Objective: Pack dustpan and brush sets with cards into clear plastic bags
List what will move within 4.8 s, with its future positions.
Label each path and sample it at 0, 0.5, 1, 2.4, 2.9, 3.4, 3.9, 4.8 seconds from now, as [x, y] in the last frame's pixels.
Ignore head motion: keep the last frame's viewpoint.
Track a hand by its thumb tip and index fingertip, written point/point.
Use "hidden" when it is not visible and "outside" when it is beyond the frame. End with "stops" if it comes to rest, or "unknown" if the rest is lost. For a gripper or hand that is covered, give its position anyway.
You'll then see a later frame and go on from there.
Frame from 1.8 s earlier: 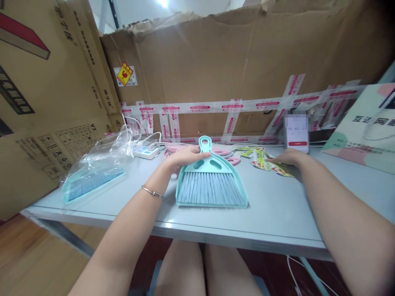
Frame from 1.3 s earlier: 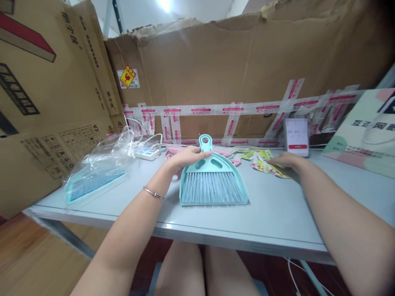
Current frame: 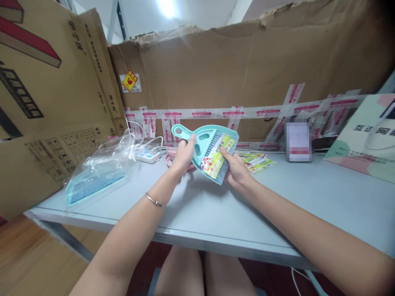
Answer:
teal dustpan and brush set: [211, 150] [215, 150] [243, 134] [267, 190] [229, 150] [219, 160] [227, 154] [223, 152]
yellow-green product card: [218, 155] [227, 153] [263, 124] [269, 166] [224, 103] [222, 139] [234, 124] [225, 133]
clear plastic bag: [120, 148] [125, 148] [194, 155] [196, 165] [194, 111] [205, 131] [217, 129] [215, 133]
left hand: [196, 133]/[195, 143] [147, 151]/[142, 151] [197, 170]/[191, 179] [188, 167]/[188, 168] [207, 138]/[205, 144] [213, 160]/[214, 163] [185, 139]/[180, 135] [220, 157]/[213, 153]
right hand: [220, 148]/[219, 149] [225, 148]/[226, 149] [254, 133]/[257, 133] [270, 184]/[280, 182] [235, 140]/[235, 140] [224, 154]/[225, 155] [238, 147]/[239, 149] [229, 151]/[230, 151]

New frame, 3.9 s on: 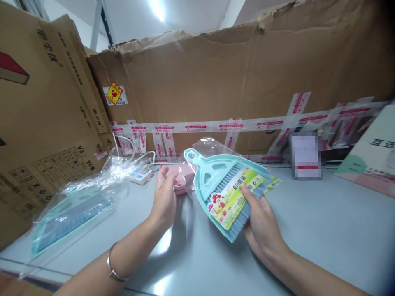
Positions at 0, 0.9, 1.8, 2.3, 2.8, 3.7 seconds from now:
teal dustpan and brush set: [226, 187] [220, 185] [209, 180] [210, 172] [216, 167] [212, 170]
yellow-green product card: [237, 198] [227, 194] [212, 185] [210, 175] [215, 171] [212, 178]
clear plastic bag: [213, 164] [211, 170] [210, 174] [210, 177] [215, 173] [214, 169]
left hand: [174, 170]/[170, 162] [218, 200]/[210, 187] [195, 183]/[196, 184] [202, 188]/[198, 173] [198, 214]/[197, 161] [195, 183]/[185, 191]
right hand: [240, 183]/[241, 177] [229, 186]/[230, 179] [234, 185]/[226, 179] [227, 186]/[228, 182] [232, 181]/[238, 186] [239, 182]/[237, 184]

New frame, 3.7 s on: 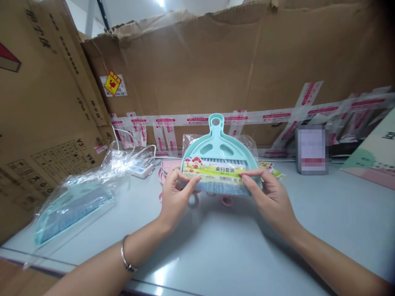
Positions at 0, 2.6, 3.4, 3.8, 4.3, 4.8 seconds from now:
teal dustpan and brush set: [217, 162] [338, 198] stops
yellow-green product card: [216, 171] hidden [351, 209] stops
clear plastic bag: [218, 162] hidden [351, 205] stops
pink dustpan: [172, 167] [176, 171] [186, 158] [225, 191] [219, 197] [206, 222]
pink brush with white bristles: hidden [214, 169] [214, 169] [217, 169] [220, 170] [224, 170]
left hand: [198, 176]/[187, 184] [169, 178]/[167, 173] [148, 171]/[148, 170] [174, 172]/[173, 164] [198, 180]/[197, 169] [193, 194]/[198, 190]
right hand: [244, 175]/[242, 178] [286, 149]/[292, 141] [261, 163]/[255, 161] unknown

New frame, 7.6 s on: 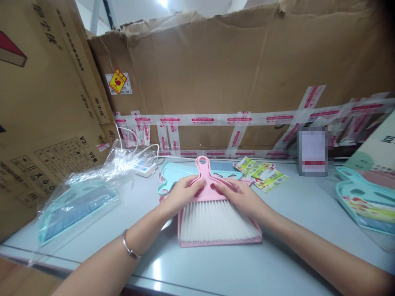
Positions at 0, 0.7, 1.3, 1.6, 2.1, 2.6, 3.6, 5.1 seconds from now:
pink dustpan: [215, 214] [218, 211] [229, 234] [218, 216] [219, 207] [210, 187] [210, 178] [242, 178]
pink brush with white bristles: [211, 201] [214, 199] [227, 222] [214, 205] [214, 194] [207, 180] [205, 169] [237, 171]
yellow-green product card: [252, 168] [252, 168] [252, 168] [248, 168] [254, 170] [247, 167] [215, 174] [260, 175]
clear plastic bag: [123, 161] [123, 161] [123, 161] [123, 161] [123, 161] [123, 161] [123, 161] [119, 169]
left hand: [205, 179]/[198, 191] [207, 179]/[201, 189] [223, 194]/[214, 204] [212, 183]/[202, 193] [204, 176]/[201, 187] [193, 168]/[205, 169] [211, 181]/[204, 165] [157, 165]/[155, 170]
right hand: [213, 183]/[212, 190] [226, 171]/[221, 170] [216, 175]/[218, 189] [246, 168]/[243, 165] [243, 171]/[238, 171] [242, 184]/[239, 184] [235, 169]/[234, 164] [253, 173]/[251, 164]

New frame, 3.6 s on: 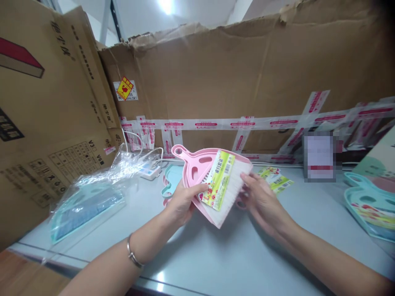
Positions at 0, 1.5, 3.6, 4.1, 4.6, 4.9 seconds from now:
pink dustpan: [213, 183] [245, 183] [235, 183] [238, 180] [221, 180] [223, 183]
pink brush with white bristles: [208, 173] [240, 176] [230, 178] [232, 174] [218, 175] [218, 175]
yellow-green product card: [218, 179] [263, 181] [249, 193] [246, 190] [227, 192] [225, 187]
clear plastic bag: [128, 164] [127, 173] [221, 165] [228, 167] [219, 170] [221, 172]
left hand: [214, 187]/[208, 170] [162, 170]/[160, 174] [192, 162]/[183, 157] [232, 196]/[218, 183] [212, 196]/[201, 182] [207, 193]/[200, 179]
right hand: [238, 175]/[237, 169] [256, 179]/[254, 169] [246, 190]/[244, 179] [244, 188]/[244, 179] [242, 186]/[243, 195] [248, 185]/[241, 179]

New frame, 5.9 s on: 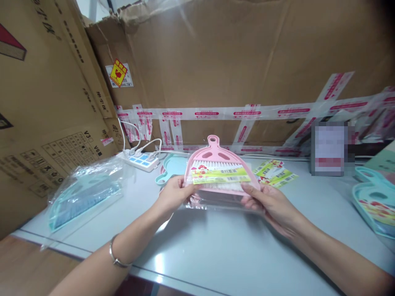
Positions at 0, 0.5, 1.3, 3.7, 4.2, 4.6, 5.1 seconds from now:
pink dustpan: [217, 169] [218, 169] [218, 167] [389, 205] [381, 199] [375, 195] [375, 195]
pink brush with white bristles: [215, 163] [216, 162] [216, 160] [382, 196] [375, 190] [371, 186] [371, 186]
clear plastic bag: [217, 178] [218, 174] [216, 168] [382, 207] [375, 201] [371, 197] [371, 197]
teal dustpan: [174, 167] [174, 167] [174, 167] [174, 167] [181, 166] [165, 158] [190, 197]
left hand: [204, 185]/[199, 183] [205, 185]/[206, 176] [196, 175]/[177, 153] [189, 176]/[197, 171] [168, 175]/[166, 168] [152, 149]/[141, 139] [157, 150]/[165, 144]
right hand: [237, 184]/[243, 195] [240, 182]/[239, 188] [249, 179]/[248, 166] unknown

